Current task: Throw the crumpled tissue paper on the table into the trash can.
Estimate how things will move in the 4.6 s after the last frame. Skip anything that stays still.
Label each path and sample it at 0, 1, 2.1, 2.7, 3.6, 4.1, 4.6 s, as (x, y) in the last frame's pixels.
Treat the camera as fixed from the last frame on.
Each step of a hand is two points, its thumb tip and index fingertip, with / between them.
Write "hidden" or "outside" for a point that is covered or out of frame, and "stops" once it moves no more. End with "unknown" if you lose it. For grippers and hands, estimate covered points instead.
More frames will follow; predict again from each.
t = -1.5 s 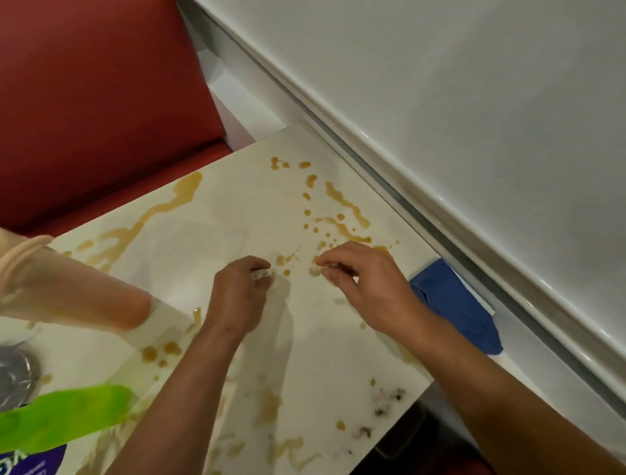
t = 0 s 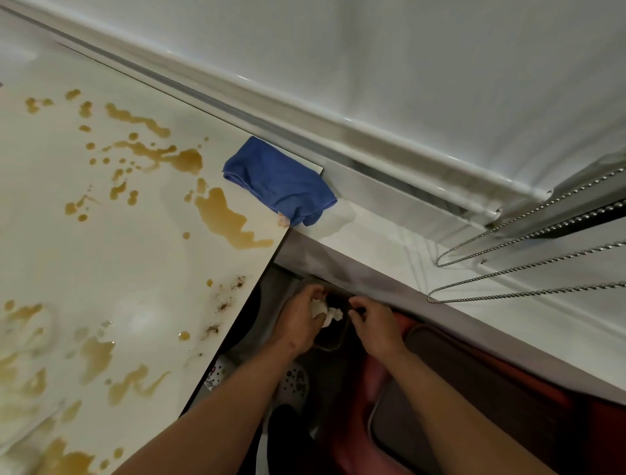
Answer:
crumpled white tissue: hidden hidden outside outside (35, 437) (293, 327) (321, 326)
white plastic straw: hidden hidden outside outside outside (307, 323) (323, 312)
left hand: (323, 314)/(323, 290) (140, 420)/(142, 382) outside outside outside/(28, 435) (196, 362)/(204, 322) (255, 309)/(258, 285)
right hand: (350, 314)/(349, 302) (171, 353)/(159, 335) outside/(5, 449) outside (1, 457)/outside (305, 332)/(306, 314) (330, 328)/(330, 317)

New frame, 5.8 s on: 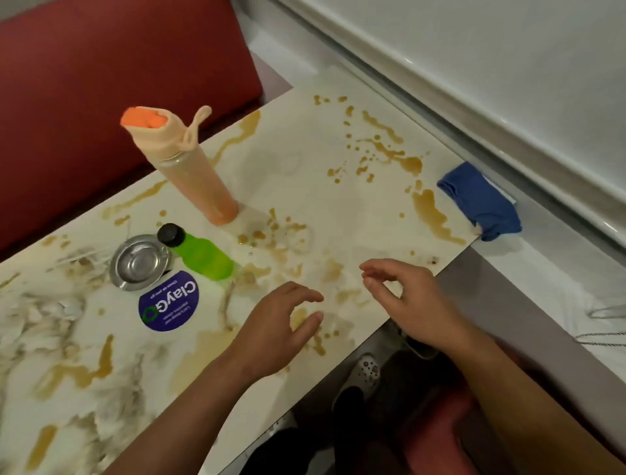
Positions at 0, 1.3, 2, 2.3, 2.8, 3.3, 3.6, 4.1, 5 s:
small stained tissue wad: (227, 304) (231, 298) (313, 324) (405, 323) (430, 318) hidden hidden hidden hidden
bent white straw: (232, 381) (232, 381) (232, 381) (232, 381) (232, 381) (232, 381) (232, 381) (232, 381) (251, 366)
left hand: (322, 313)/(326, 299) (226, 309)/(224, 298) (308, 320)/(313, 319) (371, 334)/(371, 303) (393, 336)/(400, 303) (357, 354)/(361, 322) (272, 377)/(272, 344) (143, 435)/(133, 402) (126, 409)/(130, 400)
right hand: (368, 280)/(359, 268) (236, 293)/(240, 287) (309, 337)/(302, 330) (397, 325)/(398, 313) (428, 321)/(432, 319) (422, 321)/(422, 315) (352, 375)/(352, 357) (227, 400)/(219, 383) (243, 368)/(251, 366)

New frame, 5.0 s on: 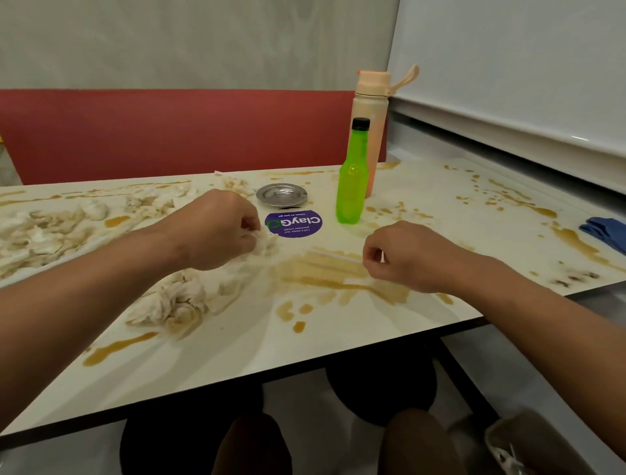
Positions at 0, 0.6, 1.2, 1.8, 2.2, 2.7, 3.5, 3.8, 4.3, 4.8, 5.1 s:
bent white straw: (379, 257) (577, 315) outside outside (579, 459) stops
crumpled white tissue: (262, 241) (496, 258) outside (589, 467) hidden hidden hidden hidden hidden hidden hidden
twisted tissue strip: (227, 289) (227, 289) (227, 289) (227, 289) (227, 289) (227, 289) (227, 289) (244, 286) (366, 242) (622, 291) outside
small white tissue scrap: hidden hidden hidden hidden hidden hidden (250, 255) (263, 259) (396, 254) outside outside
left hand: (253, 233)/(256, 233) (493, 249)/(490, 252) outside outside/(617, 395) (622, 363)/(615, 338) (388, 300)/(389, 274) (222, 297)/(247, 278) (236, 282)/(241, 284) (352, 241)/(344, 254) (591, 289)/(586, 289) outside
right hand: (367, 260)/(373, 268) (555, 263)/(547, 256) outside outside outside (432, 272)/(419, 261) (261, 249)/(233, 245) (269, 250)/(261, 250) (391, 245)/(391, 244) outside outside

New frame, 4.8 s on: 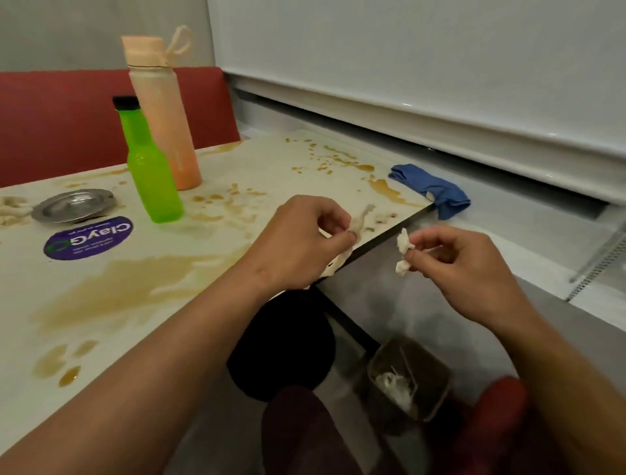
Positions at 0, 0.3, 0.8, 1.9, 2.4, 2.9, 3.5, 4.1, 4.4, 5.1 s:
twisted tissue strip: (354, 233) (438, 280) (433, 328) hidden hidden hidden hidden hidden hidden hidden
small white tissue scrap: (403, 252) (468, 288) (448, 337) hidden hidden hidden hidden hidden hidden hidden
crumpled stained tissue: outside outside outside outside outside outside outside outside (209, 195) (416, 292)
twisted tissue piece: hidden hidden hidden outside outside outside outside (92, 211) (273, 196) (450, 310)
left hand: (357, 234)/(354, 235) (437, 267)/(436, 267) (431, 325)/(428, 308) (160, 304)/(162, 269) outside outside outside (59, 234)/(59, 227) (232, 205)/(228, 197) (419, 301)/(418, 289)
right hand: (403, 252)/(400, 241) (468, 287)/(468, 281) (448, 336)/(450, 331) (225, 258)/(210, 248) outside outside (9, 293)/(1, 286) (140, 216)/(139, 212) (296, 203)/(291, 198) (451, 319)/(452, 308)

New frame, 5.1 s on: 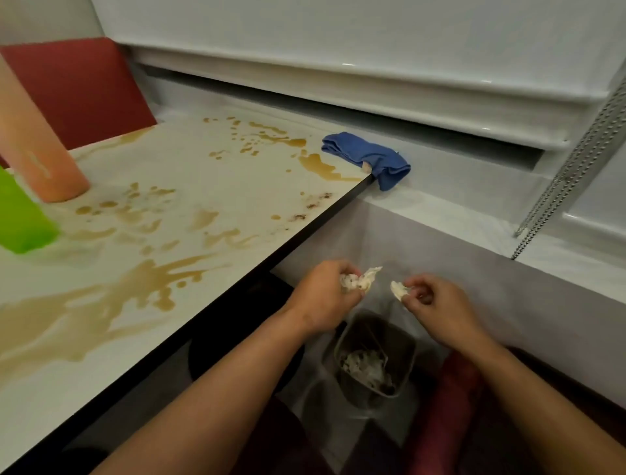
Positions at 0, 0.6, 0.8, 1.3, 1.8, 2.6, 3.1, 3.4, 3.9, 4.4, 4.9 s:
crumpled stained tissue: (360, 280) (370, 357) hidden hidden hidden hidden hidden hidden hidden hidden hidden
twisted tissue piece: (400, 290) (386, 347) hidden hidden hidden hidden hidden hidden hidden hidden hidden
crumpled white tissue: hidden hidden hidden hidden hidden outside outside outside outside outside (159, 243)
white tissue wad: hidden hidden hidden hidden outside outside outside outside outside outside (266, 214)
left hand: (364, 289)/(362, 276) (372, 312)/(362, 283) (358, 306)/(347, 276) (165, 321)/(166, 263) outside outside outside outside outside outside (215, 208)/(209, 189)
right hand: (403, 298)/(402, 287) (406, 317)/(405, 308) (384, 298)/(380, 286) (199, 279)/(181, 264) outside outside outside outside outside outside (270, 220)/(257, 194)

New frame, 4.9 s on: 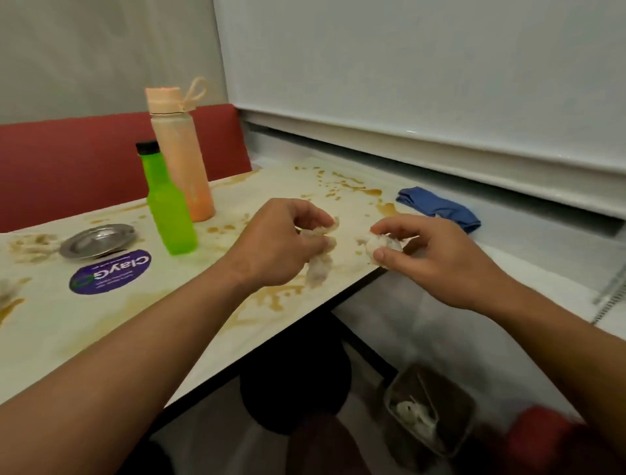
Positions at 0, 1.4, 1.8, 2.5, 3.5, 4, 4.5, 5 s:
crumpled white tissue: (319, 257) (440, 402) hidden hidden hidden hidden hidden hidden
white tissue wad: (383, 247) (456, 408) hidden hidden hidden hidden hidden hidden
large crumpled tissue: outside outside outside outside outside outside outside (47, 233)
stained ragged tissue: (34, 247) (34, 247) (34, 247) (34, 247) (23, 248) (13, 263) outside (123, 222)
left hand: (336, 239)/(333, 225) (419, 285)/(421, 266) (252, 277)/(252, 253) outside outside outside outside (47, 215)/(30, 211)
right hand: (375, 253)/(368, 232) (457, 281)/(450, 261) (313, 263)/(300, 241) (49, 289)/(49, 284) (43, 254)/(30, 251) (2, 243)/outside outside (114, 204)/(105, 195)

